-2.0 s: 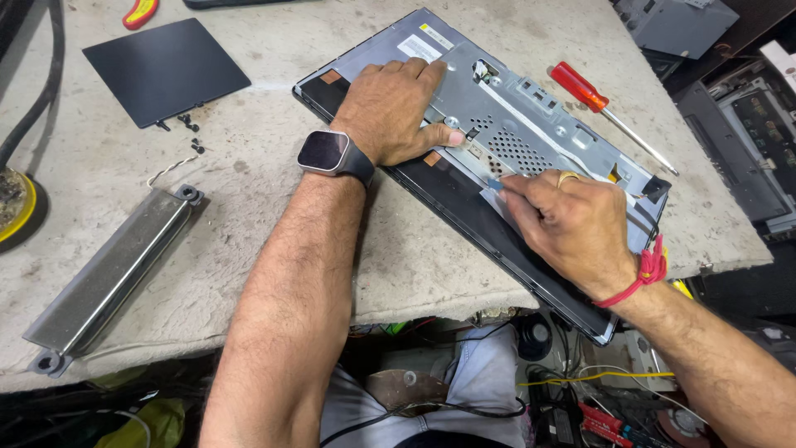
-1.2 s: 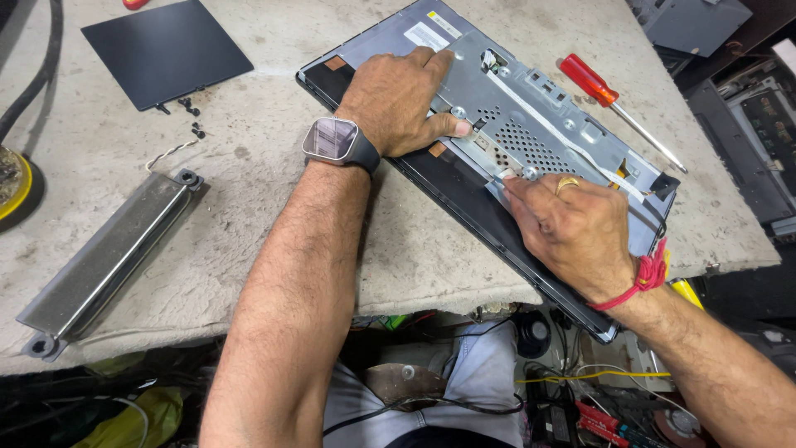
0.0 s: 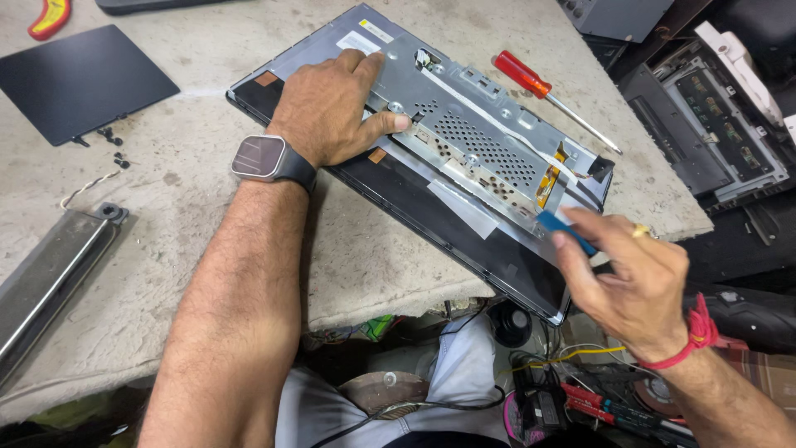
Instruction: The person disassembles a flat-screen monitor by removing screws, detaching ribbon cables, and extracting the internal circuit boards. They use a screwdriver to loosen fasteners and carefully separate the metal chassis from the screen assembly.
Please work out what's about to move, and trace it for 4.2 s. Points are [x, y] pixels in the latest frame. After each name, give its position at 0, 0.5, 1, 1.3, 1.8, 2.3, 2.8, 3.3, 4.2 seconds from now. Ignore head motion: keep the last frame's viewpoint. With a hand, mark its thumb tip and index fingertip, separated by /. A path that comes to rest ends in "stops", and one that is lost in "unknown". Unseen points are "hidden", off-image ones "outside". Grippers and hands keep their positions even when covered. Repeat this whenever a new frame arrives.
perforated metal chassis with circuit boards: [473, 131] [470, 118] [473, 106] [488, 90] [477, 99] [490, 89] [490, 119] [474, 132] [500, 136]
small blue blade: [563, 231] [625, 163] hidden hidden hidden hidden hidden [644, 167] [644, 167]
left hand: [409, 126]/[373, 57] [427, 104]/[389, 44] [440, 82]/[394, 32] [405, 33]/outside [365, 15]/outside [398, 15]/[378, 11] [374, 42]/[371, 24] [333, 90]/[346, 64] [448, 98]/[439, 76]
right hand: [563, 235]/[568, 209] [635, 161]/[634, 153] [527, 222]/[581, 152] [553, 165]/[585, 127] [587, 170]/[626, 144] [651, 176]/[683, 138] [698, 216]/[639, 181] [580, 201]/[589, 180] [555, 212]/[537, 206]

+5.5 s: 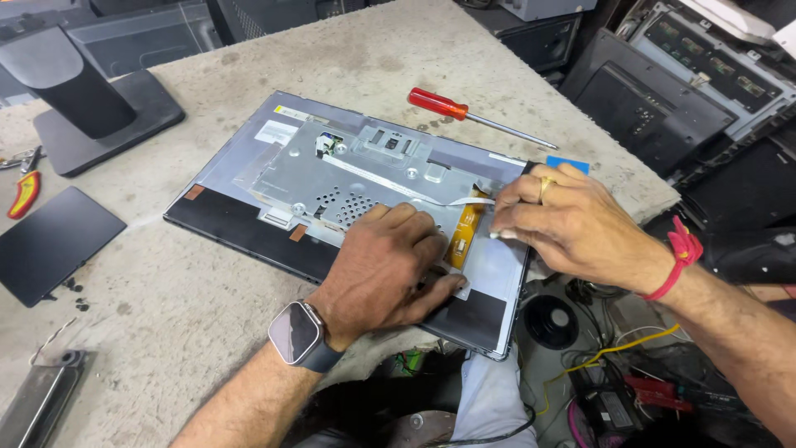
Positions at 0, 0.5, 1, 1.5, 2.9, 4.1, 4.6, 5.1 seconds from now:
flat LCD screen panel: [361, 214] [361, 214] [357, 210] [352, 242] [278, 292] [330, 316] [314, 301] [308, 311]
twisted wire with white connector: [485, 199] [505, 193] [505, 193] [505, 193] [505, 193] [505, 193] [505, 193] hidden
left hand: [458, 283]/[434, 258] [440, 253]/[410, 233] [491, 366]/[452, 339] [405, 419]/[382, 408] [452, 388]/[437, 386] outside outside [212, 333]/[212, 307]
right hand: [504, 241]/[495, 229] [594, 191]/[582, 187] [536, 160]/[530, 147] [538, 257]/[549, 231] [427, 130]/[431, 132] [520, 227]/[518, 210] [502, 263]/[501, 238] [341, 248]/[333, 236]

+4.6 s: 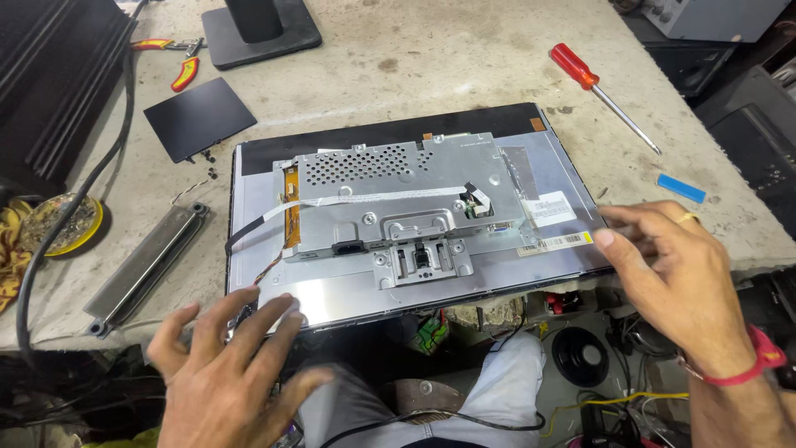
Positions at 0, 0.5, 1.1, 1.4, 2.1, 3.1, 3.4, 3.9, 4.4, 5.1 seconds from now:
white flat ribbon cable: [346, 199] [346, 199] [346, 200] [355, 200] [358, 201] [387, 192] [387, 194] [394, 189] [402, 191] [415, 185]
left hand: [320, 360]/[294, 315] [319, 218]/[324, 197] [344, 195]/[334, 177] [348, 190]/[341, 152] [342, 196]/[348, 163] [382, 189]/[368, 154] [375, 189]/[370, 149] [373, 184]/[379, 158] [409, 183]/[399, 187] [409, 187]/[400, 193]
right hand: [598, 236]/[601, 216] [442, 182]/[435, 172] [362, 191]/[354, 196] [363, 196]/[361, 195] [377, 197]/[380, 201] [380, 175]/[389, 189] [403, 189]/[414, 193] [414, 190]/[417, 190] [415, 182]/[430, 185] [412, 169]/[435, 190]

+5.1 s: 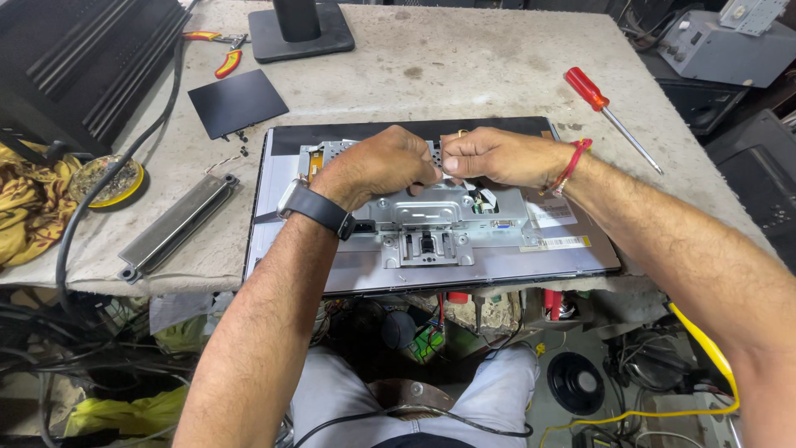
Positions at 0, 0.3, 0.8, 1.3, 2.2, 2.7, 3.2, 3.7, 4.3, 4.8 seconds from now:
white flat ribbon cable: [440, 175] [446, 179] [462, 172] [465, 178] [333, 189] [331, 181] [326, 196] [331, 198] [341, 197] [353, 201]
left hand: [433, 180]/[425, 184] [436, 178]/[427, 186] [472, 170]/[452, 182] [462, 188]/[447, 192] [464, 185]/[463, 171] [463, 185]/[459, 184] [463, 183]/[461, 184] [466, 182]/[463, 184] [471, 193]/[465, 172] [472, 232]/[468, 183]
right hand: [438, 163]/[456, 186] [461, 184]/[450, 185] [461, 158]/[465, 180] [509, 160]/[503, 169] [499, 208]/[529, 214] [505, 203]/[529, 208] [493, 210]/[514, 221] [496, 209]/[510, 221] [502, 206]/[533, 212] [507, 210]/[534, 220]

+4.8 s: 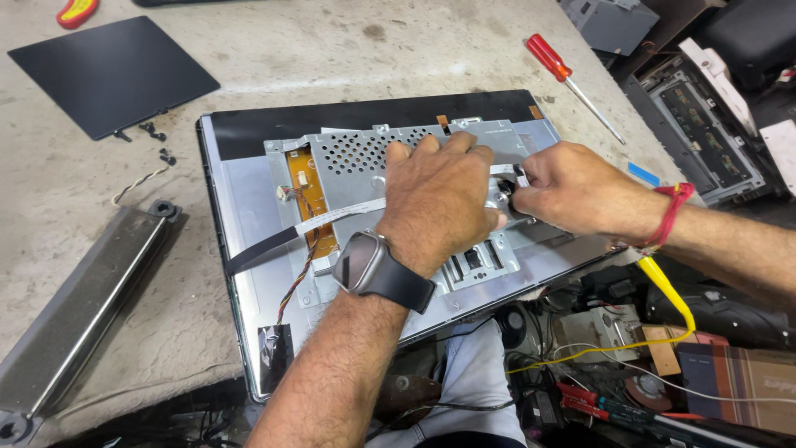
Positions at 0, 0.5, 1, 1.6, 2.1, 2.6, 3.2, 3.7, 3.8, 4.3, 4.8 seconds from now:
perforated metal chassis with circuit boards: [404, 197] [404, 197] [404, 197] [404, 197] [404, 197] [424, 177] [473, 104] [393, 43] [378, 40] [394, 31] [395, 42]
white flat ribbon cable: [367, 207] [360, 221] [439, 195] [60, 421] [323, 309] stops
left hand: [502, 230]/[487, 171] [501, 234]/[487, 174] [526, 220]/[528, 200] outside outside [476, 304]/[471, 283] [543, 123]/[538, 119] outside outside outside outside
right hand: [520, 198]/[549, 207] [552, 200]/[563, 207] [558, 243]/[546, 249] [550, 300]/[535, 263] [566, 262]/[591, 221] [516, 271]/[524, 258] [615, 176]/[662, 150] [548, 76]/[549, 47] [545, 45]/[522, 35] [520, 24]/[482, 27] [518, 22]/[478, 24]

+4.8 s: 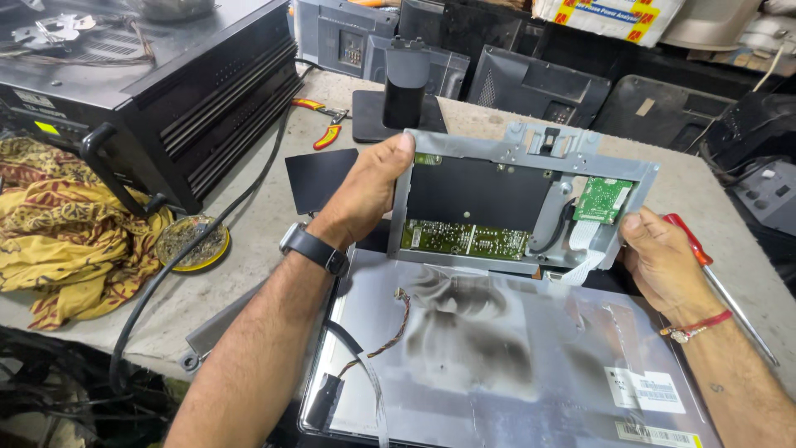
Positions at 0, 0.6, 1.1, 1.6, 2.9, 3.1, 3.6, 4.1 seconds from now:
perforated metal chassis with circuit boards: [516, 205] [512, 208] [501, 210] [498, 213] [487, 225] [489, 245] stops
red-handled screwdriver: [711, 274] [706, 259] [706, 270] outside [688, 247] [750, 329] outside outside
left hand: [406, 135]/[439, 151] [416, 145]/[443, 155] [413, 144]/[441, 158] [413, 145]/[435, 164] [410, 177]/[405, 180] [411, 192]/[392, 193] [562, 443]/[570, 384] outside
right hand: [631, 214]/[596, 205] [668, 239]/[689, 225] [683, 243]/[700, 238] outside [764, 280]/outside outside outside outside

